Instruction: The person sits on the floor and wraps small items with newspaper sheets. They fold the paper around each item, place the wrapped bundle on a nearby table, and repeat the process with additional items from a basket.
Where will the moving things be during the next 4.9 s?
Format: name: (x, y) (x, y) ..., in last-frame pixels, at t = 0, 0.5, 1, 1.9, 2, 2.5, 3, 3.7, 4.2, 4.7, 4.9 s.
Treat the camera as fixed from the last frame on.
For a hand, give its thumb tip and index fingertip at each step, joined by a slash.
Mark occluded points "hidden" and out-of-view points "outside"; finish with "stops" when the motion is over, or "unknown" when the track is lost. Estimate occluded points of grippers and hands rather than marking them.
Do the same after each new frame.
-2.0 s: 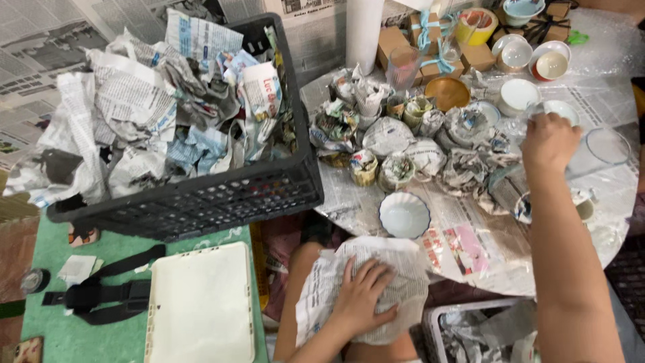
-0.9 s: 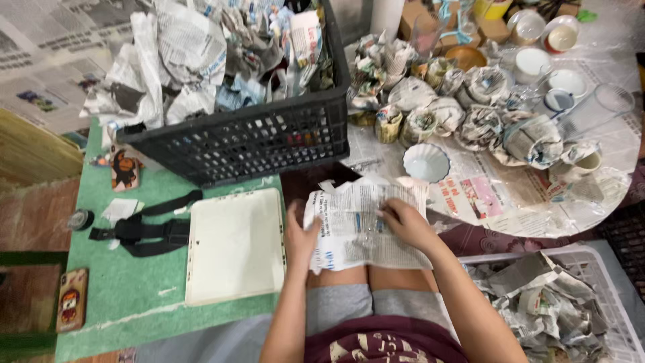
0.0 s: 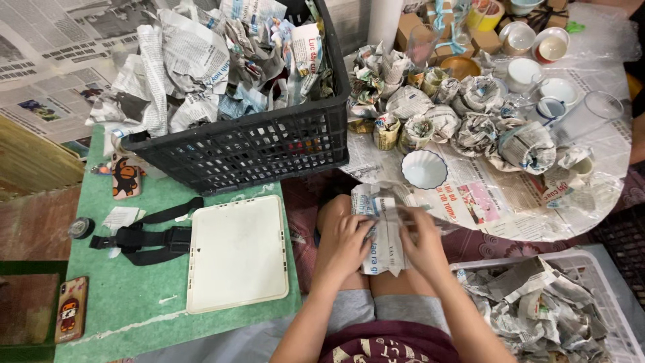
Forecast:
newspaper sheet with blue headline: (383, 230) (390, 215) (369, 217) (352, 211) (356, 213) (352, 213) (348, 220) (344, 225) (337, 225) (347, 223) (359, 219)
left hand: (372, 238)/(373, 220) (373, 220)/(356, 198) (343, 228)/(332, 230) (345, 226)/(332, 220) (346, 228)/(333, 221) (342, 229)/(335, 223) (346, 236)/(338, 225) (344, 233)/(334, 221) (325, 233)/(299, 222) (342, 222)/(339, 216) (363, 227)/(357, 217)
right hand: (402, 229)/(402, 211) (364, 257)/(378, 227) (364, 254)/(365, 229) (363, 256)/(360, 231) (366, 250)/(362, 230) (362, 252)/(361, 226) (365, 242)/(359, 225) (367, 238)/(362, 223) (365, 237)/(360, 222) (372, 237)/(365, 220) (376, 243)/(374, 215)

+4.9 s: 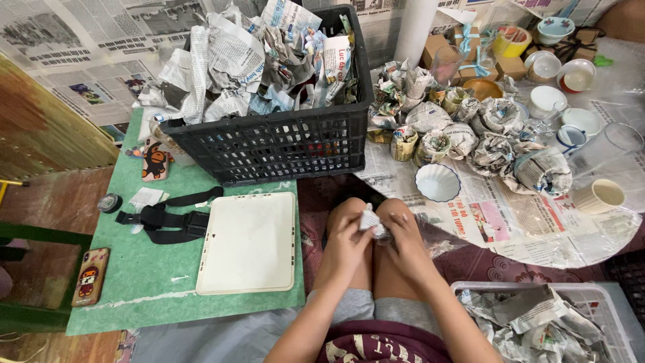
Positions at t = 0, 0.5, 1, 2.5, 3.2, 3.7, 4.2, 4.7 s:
newspaper sheet with blue headline: (371, 222) (384, 224) (391, 229) (400, 230) (398, 238) (400, 236) (401, 235) (416, 240)
left hand: (375, 229)/(369, 219) (390, 239)/(387, 227) (397, 233)/(384, 213) (412, 220)/(417, 220) (406, 223)/(408, 235) (399, 213)/(406, 228) (393, 211)/(407, 231) (403, 216)/(421, 232)
right hand: (385, 247)/(386, 220) (376, 241)/(384, 225) (375, 238)/(383, 223) (388, 229)/(388, 221) (387, 232)/(386, 227) (392, 252)/(402, 227) (399, 248)/(406, 224) (392, 247)/(407, 226)

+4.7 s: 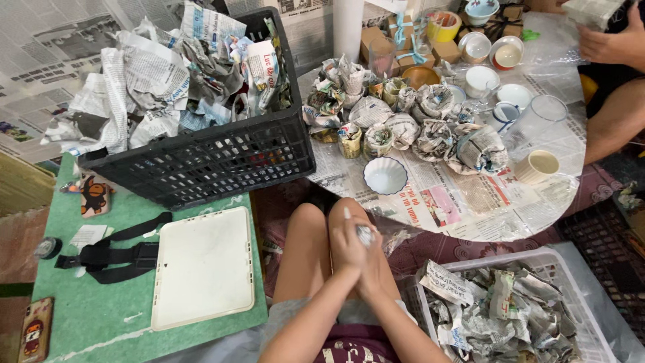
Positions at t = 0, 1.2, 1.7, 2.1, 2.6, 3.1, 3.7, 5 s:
newspaper sheet with blue headline: (364, 235) (400, 200) (458, 152) (491, 97) (481, 105) (488, 109) stops
white scalloped bowl with blue rim: (385, 175) (385, 175) (385, 175) (389, 169) (389, 169) (389, 172) (404, 164) (406, 162)
cream ribbed cup: (538, 166) (538, 166) (538, 166) (538, 166) (538, 166) (537, 165) (535, 163) (435, 197)
left hand: (348, 213)/(369, 226) (384, 190)/(396, 190) (427, 155)/(422, 138) (392, 156)/(397, 152) (389, 159)/(392, 154) (383, 174)/(367, 156) (400, 179)/(379, 156) (410, 228)/(411, 209)
right hand: (345, 245)/(356, 221) (406, 187)/(411, 178) (468, 143)/(475, 143) (488, 94)/(494, 95) (470, 105)/(479, 103) (539, 102)/(546, 93) (526, 171)/(536, 168) (428, 213)/(437, 206)

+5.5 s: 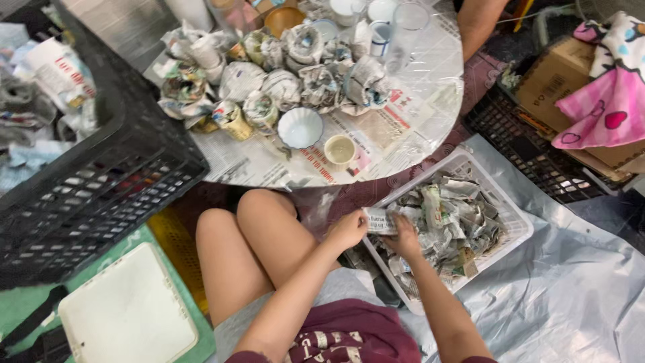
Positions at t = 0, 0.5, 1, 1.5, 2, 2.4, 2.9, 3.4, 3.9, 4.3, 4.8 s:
newspaper sheet with green picture: (380, 221) (419, 209) (372, 195) (255, 243) (253, 250) (262, 241) (268, 245) (263, 229) (261, 255) (253, 250) (280, 230)
left hand: (367, 223)/(363, 219) (391, 228)/(384, 206) (337, 222)/(333, 216) (244, 270)/(239, 265) (205, 276)/(188, 275) (267, 278)/(207, 260) (212, 274)/(206, 268) (174, 302)/(135, 319) (264, 263)/(251, 234) (252, 225)/(245, 213) (244, 238)/(236, 230)
right hand: (387, 235)/(392, 213) (420, 216)/(424, 218) (371, 218)/(371, 215) (275, 237)/(267, 227) (286, 237)/(278, 235) (285, 242)/(291, 243) (297, 241)/(300, 241) (310, 230)/(307, 217) (297, 231)/(291, 218) (301, 245)/(294, 225) (307, 193)/(313, 171)

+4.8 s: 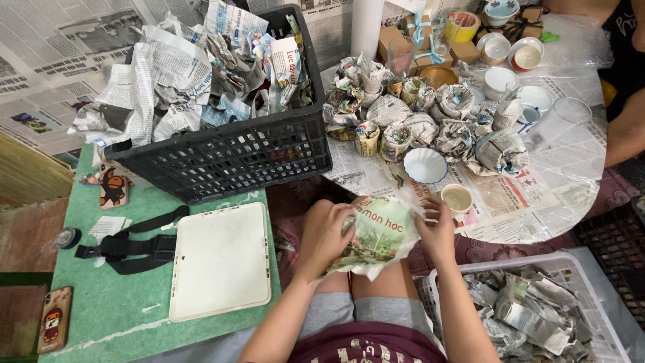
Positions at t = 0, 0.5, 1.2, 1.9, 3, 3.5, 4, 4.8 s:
cream ribbed cup: (455, 200) (455, 201) (347, 233) (351, 226) (368, 236) (370, 226) hidden hidden
newspaper sheet with green picture: (375, 236) (364, 252) (350, 206) (350, 238) (359, 215) (364, 216) stops
left hand: (355, 225)/(353, 216) (346, 234)/(344, 212) (330, 230)/(321, 195) (358, 275)/(348, 256) (364, 254)/(364, 245) (360, 226)/(362, 213) (358, 207)/(357, 201) (354, 209)/(352, 206)
right hand: (415, 216)/(430, 200) (445, 210)/(460, 208) (356, 255)/(358, 239) (354, 246)/(349, 210) (371, 252)/(369, 220) (376, 243)/(378, 214) (366, 248)/(365, 214) (367, 247)/(361, 208)

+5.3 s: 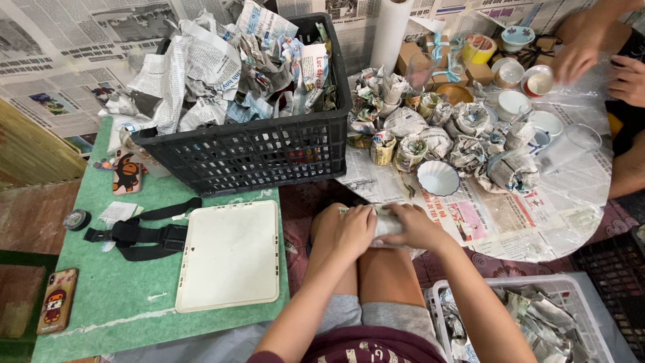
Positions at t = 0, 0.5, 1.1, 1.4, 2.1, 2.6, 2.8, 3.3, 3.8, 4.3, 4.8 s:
newspaper sheet with green picture: (383, 222) (382, 214) (387, 214) (393, 221) (390, 230) (391, 231) (386, 237) (405, 242) (430, 220) (405, 234) (391, 222)
left hand: (374, 214)/(372, 214) (380, 199)/(376, 193) (363, 224)/(374, 213) (368, 218)/(371, 199) (369, 215)/(371, 203) (367, 234)/(383, 226) (370, 231)/(385, 227) (381, 222)/(396, 225) (393, 220)/(377, 211) (379, 244)/(379, 223) (368, 224)/(376, 219)
right hand: (382, 244)/(385, 213) (377, 242)/(386, 206) (386, 242)/(406, 197) (376, 236)/(406, 201) (374, 252)/(396, 208) (375, 236)/(407, 215) (378, 240)/(401, 221) (384, 252)/(397, 230) (409, 229)/(411, 211) (385, 232)/(396, 219) (379, 242)/(400, 213)

